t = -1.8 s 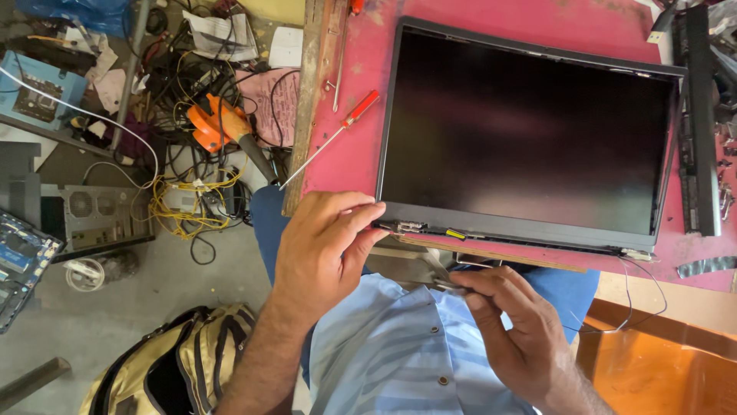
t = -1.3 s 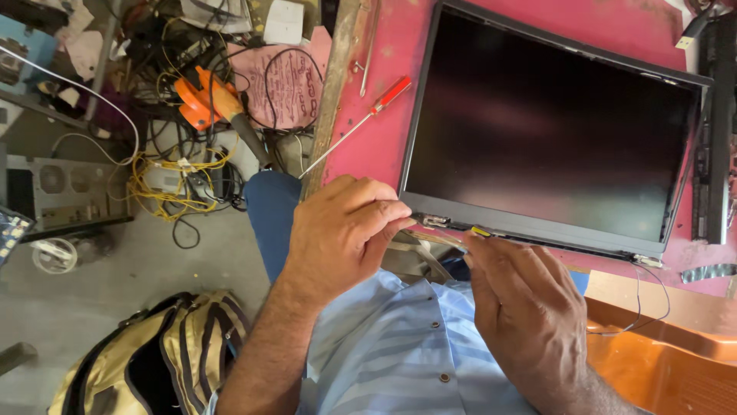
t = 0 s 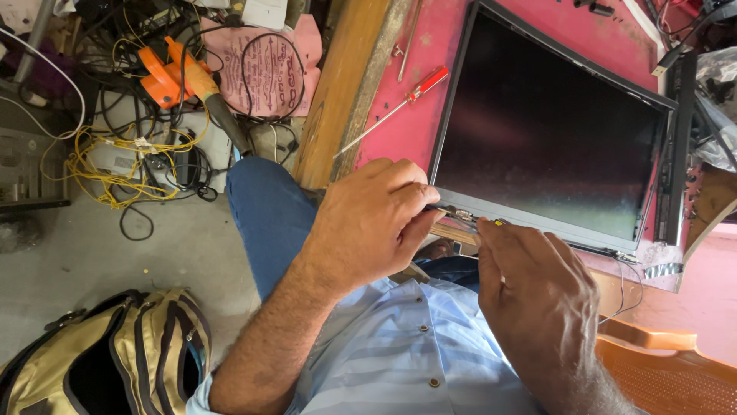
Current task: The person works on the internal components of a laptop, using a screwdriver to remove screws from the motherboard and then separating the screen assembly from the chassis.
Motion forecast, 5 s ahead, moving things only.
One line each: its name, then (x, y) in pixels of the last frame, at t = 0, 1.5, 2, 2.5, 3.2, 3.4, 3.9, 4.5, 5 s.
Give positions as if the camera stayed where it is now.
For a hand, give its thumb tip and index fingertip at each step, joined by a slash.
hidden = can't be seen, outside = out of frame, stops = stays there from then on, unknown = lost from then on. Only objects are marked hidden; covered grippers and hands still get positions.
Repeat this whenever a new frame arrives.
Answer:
metal tweezers: (470, 227) (468, 223) (468, 222) (461, 220) (469, 223) (481, 237) (493, 251) (502, 265) (550, 330)
left hand: (437, 216)/(432, 204) (429, 212)/(427, 203) (430, 212)/(426, 206) (429, 210)/(426, 204) (412, 211)/(417, 208) (419, 212)/(420, 207) (427, 214)/(425, 199) (418, 210)/(425, 200) (425, 231)/(447, 180)
right hand: (484, 241)/(485, 221) (483, 237)/(489, 222) (480, 234)/(485, 217) (478, 232)/(474, 218) (474, 235)/(477, 235) (476, 239)/(482, 225) (492, 250)/(496, 233) (501, 271)/(503, 242) (519, 298)/(537, 289)

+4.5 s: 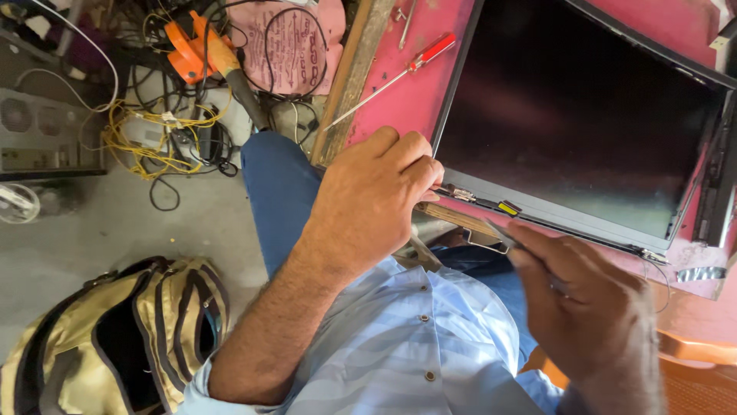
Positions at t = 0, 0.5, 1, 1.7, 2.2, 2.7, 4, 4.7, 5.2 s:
metal tweezers: (521, 250) (576, 324) (517, 252) (471, 271) (511, 290) (516, 281) (482, 207) (489, 140) (487, 94)
left hand: (427, 189)/(434, 178) (435, 211)/(459, 155) (435, 209)/(457, 165) (442, 209)/(460, 175) (443, 205)/(445, 154) (419, 192)/(439, 141) (443, 226)/(439, 179) (438, 226)/(434, 179) (438, 227)/(429, 179)
right hand: (519, 257)/(523, 225) (542, 288)/(563, 279) (530, 248)/(527, 206) (481, 257)/(477, 237) (499, 248)/(516, 247) (490, 242)/(512, 236) (510, 200)/(484, 146) (510, 136)/(455, 91) (523, 86)/(469, 32)

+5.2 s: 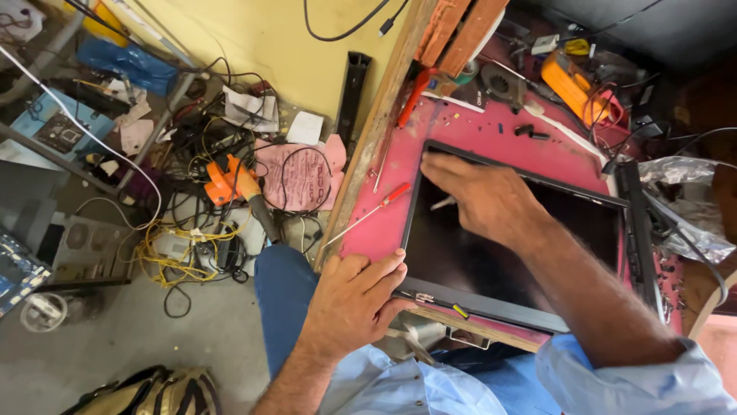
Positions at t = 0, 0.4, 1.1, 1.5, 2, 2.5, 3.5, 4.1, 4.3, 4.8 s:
metal tweezers: (444, 203) (450, 179) (448, 163) (489, 171) hidden hidden outside outside (609, 412) outside
left hand: (413, 305)/(402, 267) (411, 309)/(401, 271) (411, 311)/(402, 274) (412, 311)/(401, 273) (405, 313)/(393, 282) (404, 315)/(401, 293) (580, 392)/(583, 357) (576, 378)/(573, 352) (575, 377)/(572, 352) (570, 369)/(566, 354)
right hand: (469, 197)/(426, 163) (471, 180)/(429, 147) (472, 165)/(433, 145) (514, 174)/(480, 149) unknown

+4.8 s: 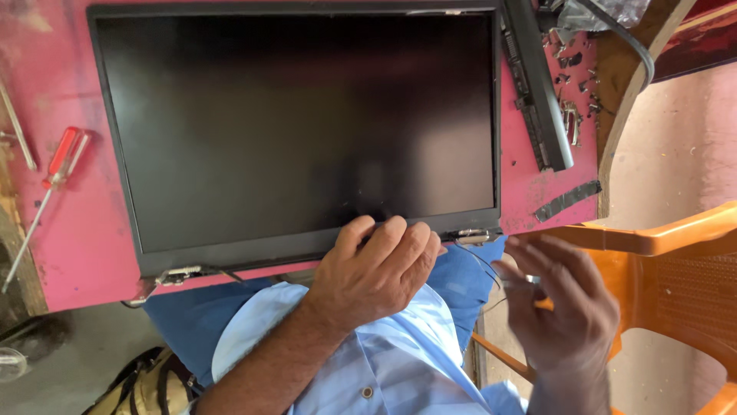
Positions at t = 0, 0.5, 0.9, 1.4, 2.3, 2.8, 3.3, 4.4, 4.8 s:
metal tweezers: (524, 280) (506, 251) (501, 260) (475, 258) (494, 250) (505, 260) (507, 264) (502, 289) (505, 284)
left hand: (440, 247)/(429, 232) (434, 251)/(429, 239) (435, 253)/(431, 243) (439, 250)/(431, 240) (442, 256)/(436, 238) (444, 257)/(442, 241) (443, 253)/(433, 250) (444, 260)/(432, 254) (447, 258)/(450, 234)
right hand: (499, 263)/(511, 241) (501, 238)/(494, 223) (483, 244)/(490, 222) (488, 250)/(471, 227) (480, 257)/(486, 221) (486, 248)/(494, 221) (496, 246)/(521, 224) (485, 245)/(516, 263) (485, 242)/(506, 247)

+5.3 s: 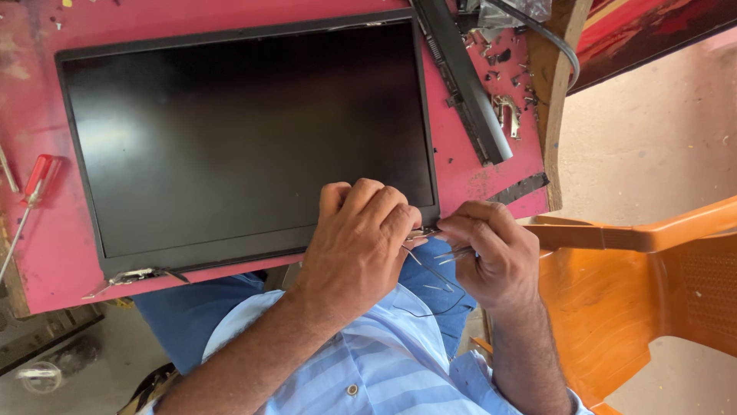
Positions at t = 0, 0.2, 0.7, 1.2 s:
metal tweezers: (456, 254) (443, 255) (434, 270) (442, 273)
left hand: (415, 237)/(413, 220) (417, 237)/(416, 216) (409, 239)/(415, 216) (396, 248)/(401, 223)
right hand: (454, 229)/(445, 221) (454, 232)/(439, 220) (439, 246)/(434, 227) (436, 248)/(449, 212)

